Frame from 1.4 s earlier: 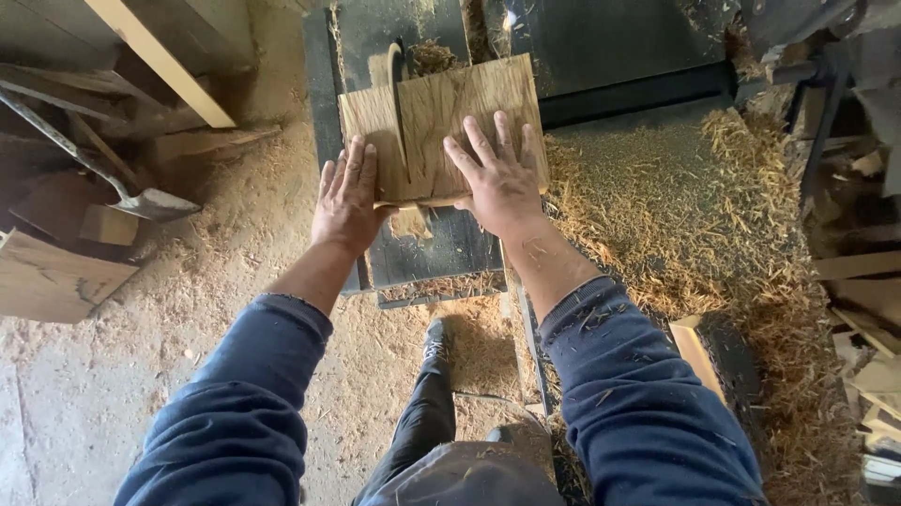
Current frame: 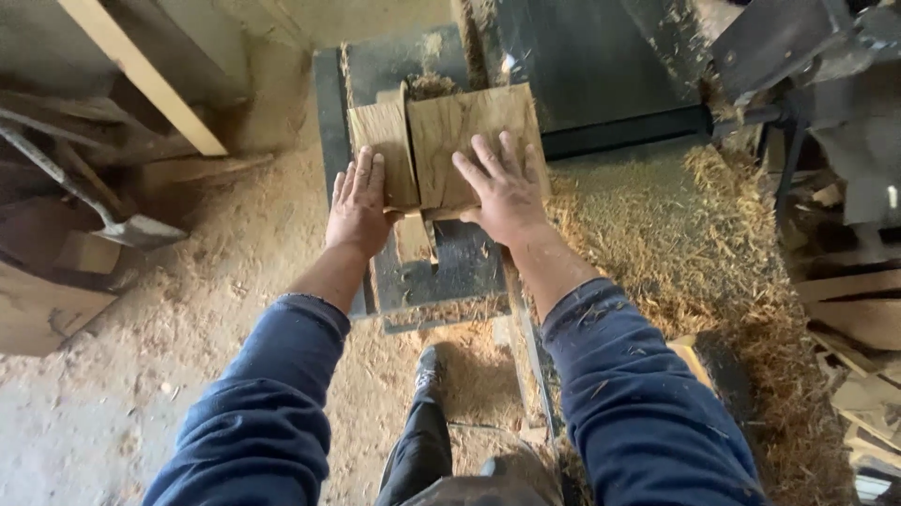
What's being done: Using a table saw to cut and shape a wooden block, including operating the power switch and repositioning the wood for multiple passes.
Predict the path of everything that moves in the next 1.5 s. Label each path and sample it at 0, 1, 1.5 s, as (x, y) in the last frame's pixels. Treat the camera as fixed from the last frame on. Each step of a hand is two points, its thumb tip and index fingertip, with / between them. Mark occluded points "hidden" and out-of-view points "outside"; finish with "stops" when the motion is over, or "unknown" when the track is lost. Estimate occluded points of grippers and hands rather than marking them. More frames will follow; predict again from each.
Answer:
left hand: (400, 218)/(378, 158) (501, 235)/(488, 174) (475, 230)/(461, 170)
right hand: (466, 217)/(457, 155) (477, 194)/(455, 154) (474, 168)/(459, 162)

